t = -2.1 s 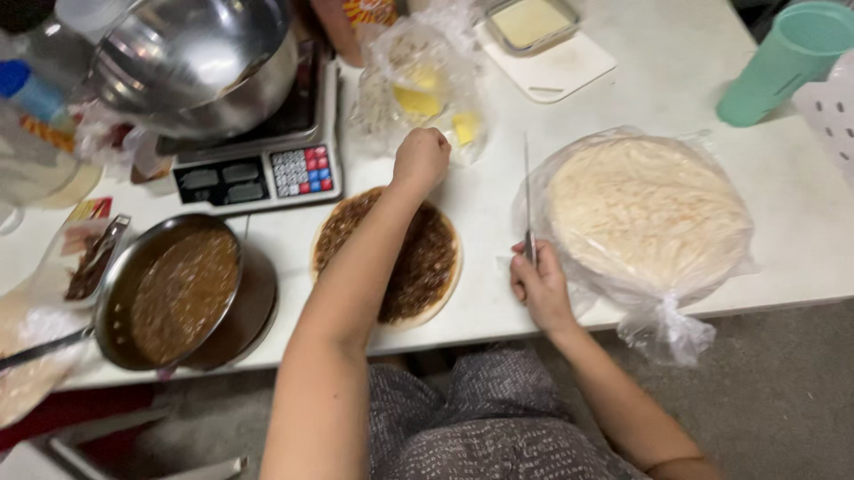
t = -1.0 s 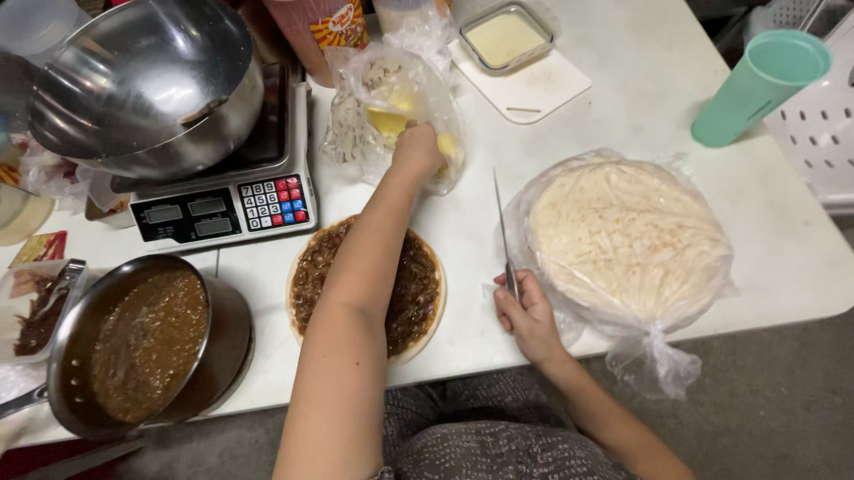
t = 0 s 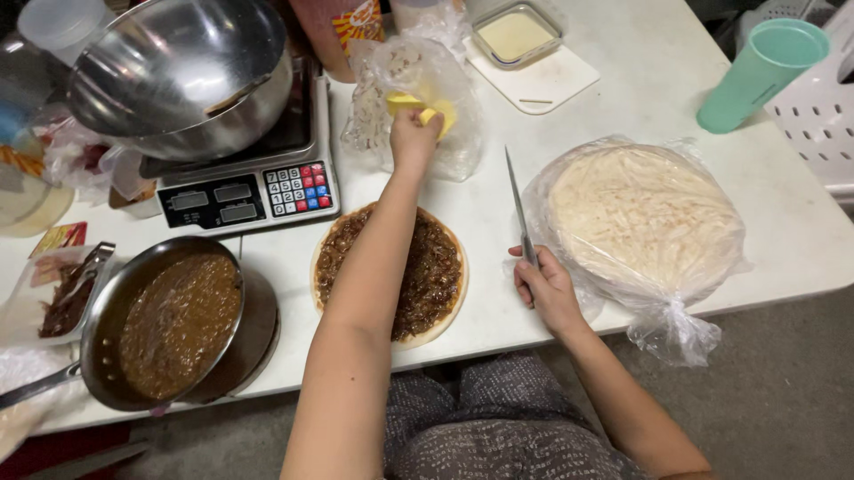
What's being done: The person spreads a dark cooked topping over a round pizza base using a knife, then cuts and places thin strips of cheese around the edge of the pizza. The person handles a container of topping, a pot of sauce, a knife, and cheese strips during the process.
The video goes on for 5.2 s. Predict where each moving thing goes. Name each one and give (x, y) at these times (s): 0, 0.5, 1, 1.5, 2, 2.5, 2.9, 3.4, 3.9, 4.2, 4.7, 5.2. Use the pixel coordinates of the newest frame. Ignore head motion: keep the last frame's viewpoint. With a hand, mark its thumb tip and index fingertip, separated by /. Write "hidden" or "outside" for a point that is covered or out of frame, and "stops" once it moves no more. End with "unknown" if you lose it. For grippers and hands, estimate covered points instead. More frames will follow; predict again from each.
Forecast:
steel kitchen knife: (524, 233) (506, 238) (454, 275) (452, 274) (460, 256) (490, 261) (492, 254) (448, 294) (426, 326) (426, 325) (436, 325) (431, 306)
small yellow cheese block: (438, 117) (443, 187) (406, 249) (405, 251) (414, 234) (441, 135) stops
left hand: (443, 111)/(425, 106) (441, 179)/(445, 167) (410, 244)/(407, 220) (409, 248)/(405, 224) (418, 227)/(421, 205) (450, 132)/(427, 112) (426, 129)/(432, 126) (373, 281)/(355, 241) (368, 295)/(378, 270) (370, 294)/(379, 276) (374, 290)/(381, 277) (372, 284)/(376, 264)
right hand: (520, 263)/(513, 255) (512, 270)/(509, 255) (472, 304)/(475, 293) (466, 304)/(475, 296) (471, 283)/(480, 281) (497, 291)/(498, 287) (501, 288)/(499, 287) (466, 320)/(456, 330) (449, 336)/(442, 362) (450, 335)/(443, 362) (463, 329)/(456, 361) (452, 337)/(437, 296)

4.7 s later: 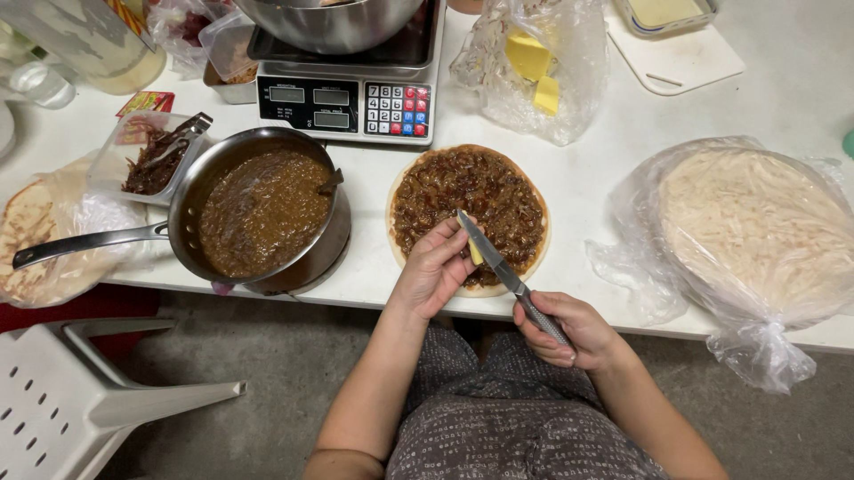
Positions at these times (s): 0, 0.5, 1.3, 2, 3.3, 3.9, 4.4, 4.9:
steel kitchen knife: (511, 281) (514, 261) (495, 258) (498, 252) (566, 247) (570, 245) (519, 243) (506, 242)
thin cheese strip: hidden hidden (465, 233) (460, 231) (405, 165) (414, 164) (410, 179) (410, 179)
thin cheese strip: hidden hidden (471, 228) (469, 220) hidden (407, 154) (480, 211) (481, 215)
left hand: (461, 231)/(469, 220) (459, 225)/(465, 205) (463, 229)/(469, 211) (457, 228)/(464, 211) (407, 170)/(403, 163) (420, 165)/(413, 158) (476, 206)/(477, 185) (475, 210)/(478, 189)
right hand: (538, 293)/(525, 321) (528, 297)/(523, 253) (510, 301)/(499, 258) (514, 292)/(508, 248) (581, 268)/(567, 232) (585, 267)/(570, 232) (528, 284)/(527, 240) (515, 287)/(514, 245)

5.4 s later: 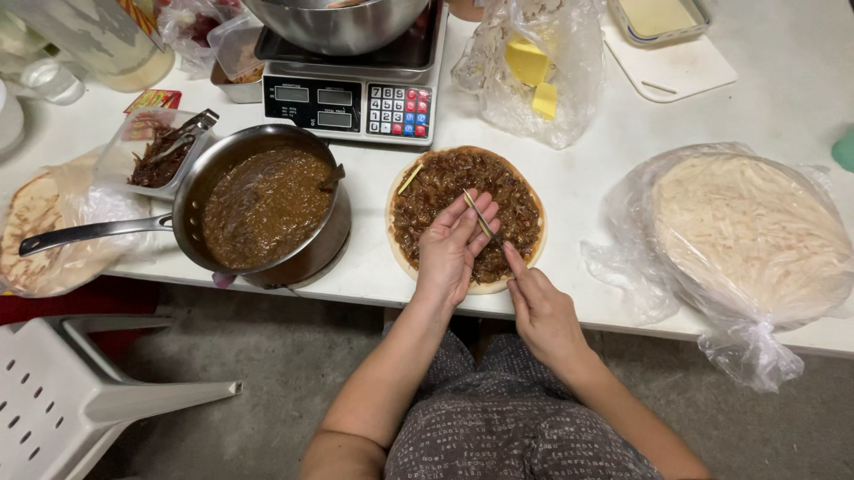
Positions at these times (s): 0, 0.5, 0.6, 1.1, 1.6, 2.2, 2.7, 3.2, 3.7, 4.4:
steel kitchen knife: (498, 241) (499, 241) (502, 237) (518, 249) (554, 249) (558, 248) (556, 246) (552, 250) (489, 275) (550, 248)
thin cheese strip: (478, 216) (480, 214) (483, 221) (484, 221) (470, 185) (457, 148) stops
thin cheese strip: hidden hidden (487, 211) (489, 201) hidden hidden hidden hidden (447, 223) (397, 223)
left hand: (470, 212)/(475, 192) (473, 213)/(478, 195) (475, 213)/(479, 195) (478, 203)/(485, 197) (456, 141)/(452, 137) (457, 147)/(459, 146) (461, 151)/(465, 146) (467, 156)/(470, 143) (445, 231)/(454, 220) (401, 220)/(392, 218)
right hand: (509, 285)/(506, 244) (516, 282)/(505, 243) (521, 282)/(507, 242) (527, 283)/(524, 239) (555, 278)/(559, 238) (562, 277)/(563, 236) (561, 278)/(562, 237) (556, 280)/(555, 240) (515, 293)/(487, 262) (564, 275)/(548, 238)

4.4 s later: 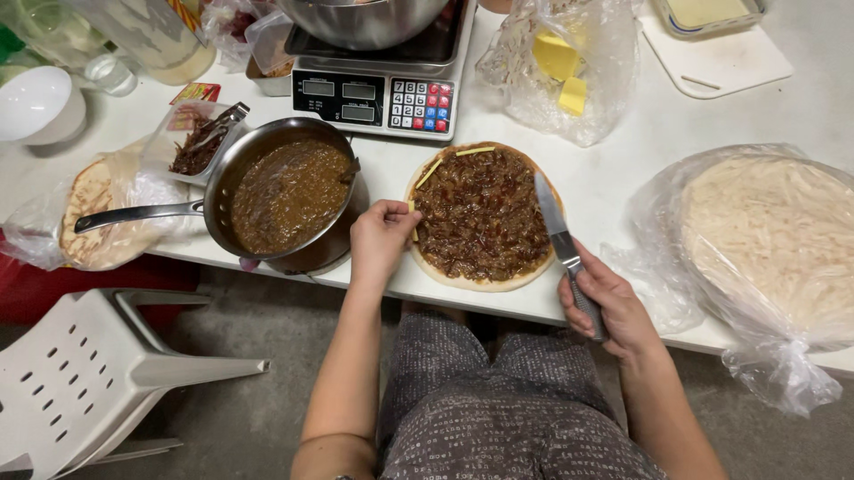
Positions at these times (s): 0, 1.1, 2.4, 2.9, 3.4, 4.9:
steel kitchen knife: (566, 249) (573, 244) (598, 244) (599, 238) (581, 241) (586, 226)
small yellow cheese block: (572, 96) (572, 96) (572, 96) (587, 88) (543, 134) (551, 173)
left hand: (417, 214)/(409, 212) (407, 243)/(407, 237) (584, 98)/(569, 95) (582, 93)/(572, 77) (550, 132)/(552, 125) (562, 166)/(566, 157)
right hand: (579, 277)/(565, 238) (589, 271)/(572, 234) (602, 273)/(603, 232) (606, 269)/(602, 229) (585, 267)/(586, 229) (583, 257)/(594, 217)

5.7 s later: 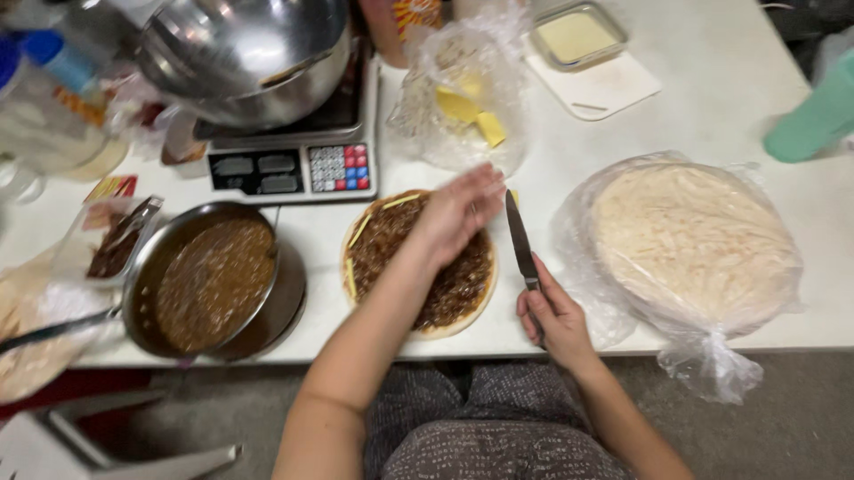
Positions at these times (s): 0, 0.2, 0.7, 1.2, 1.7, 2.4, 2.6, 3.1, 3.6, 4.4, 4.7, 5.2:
steel kitchen knife: (527, 267) (491, 292) (456, 321) (445, 299) (432, 299) (429, 300) (430, 299) (454, 316) (478, 302) (530, 267) stops
thin cheese strip: hidden hidden hidden hidden (407, 276) (406, 277) (408, 280) (415, 287) (426, 270) (449, 194) (454, 204) (456, 210)
thin cheese strip: (515, 196) (457, 227) (402, 271) (407, 276) (405, 281) (404, 282) (405, 283) (413, 289) (419, 280) hidden hidden hidden
left hand: (486, 178)/(493, 165) (451, 244)/(470, 228) (408, 285)/(415, 271) (401, 278)/(407, 255) (399, 276)/(401, 252) (397, 279)/(402, 259) (399, 279)/(404, 259) (408, 282)/(416, 267) (423, 267)/(430, 258) (444, 199)/(449, 193) (446, 206)/(453, 200) (443, 207)/(453, 205)
right hand: (530, 297)/(532, 257) (513, 315)/(496, 281) (483, 339)/(457, 309) (466, 343)/(454, 301) (450, 345)/(438, 304) (449, 342)/(434, 305) (453, 338)/(434, 304) (473, 341)/(457, 303) (500, 328)/(480, 292) (543, 291)/(530, 257) stops

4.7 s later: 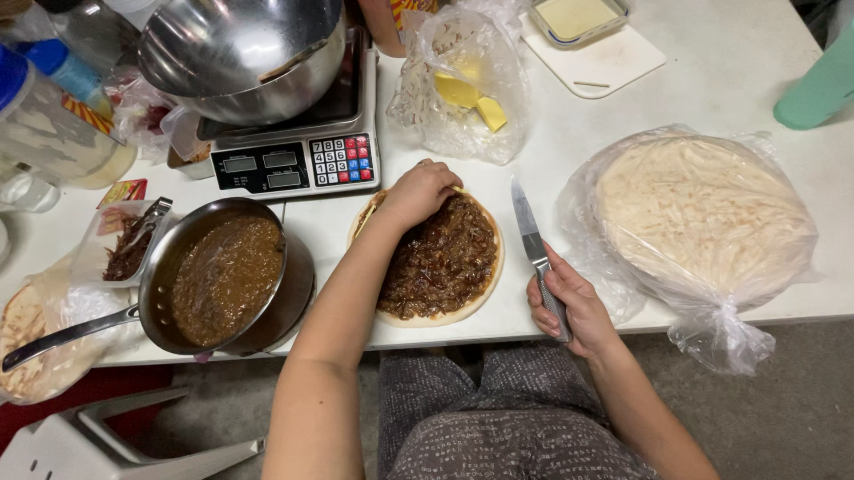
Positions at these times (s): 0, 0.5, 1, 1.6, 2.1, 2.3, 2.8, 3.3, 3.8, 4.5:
steel kitchen knife: (535, 249) (536, 249) (503, 266) (452, 272) (446, 275) (446, 273) (451, 273) (455, 310) (458, 315) (499, 274)
thin cheese strip: hidden hidden (417, 224) (423, 249) (421, 251) (422, 251) (422, 256) (412, 289) (406, 300) (363, 285)
left hand: (450, 192)/(457, 186) (447, 194)/(457, 191) (411, 214)/(419, 201) (416, 246)/(415, 222) (414, 247)/(415, 223) (414, 246)/(417, 223) (415, 250)/(419, 229) (408, 275)/(413, 265) (397, 285)/(407, 278) (364, 291)/(367, 280)
right hand: (548, 273)/(536, 240) (549, 273)/(537, 239) (519, 290)/(510, 255) (471, 318)/(457, 275) (465, 317)/(451, 277) (466, 315)/(450, 276) (473, 314)/(456, 278) (480, 328)/(456, 298) (487, 332)/(464, 304) (517, 296)/(502, 264)

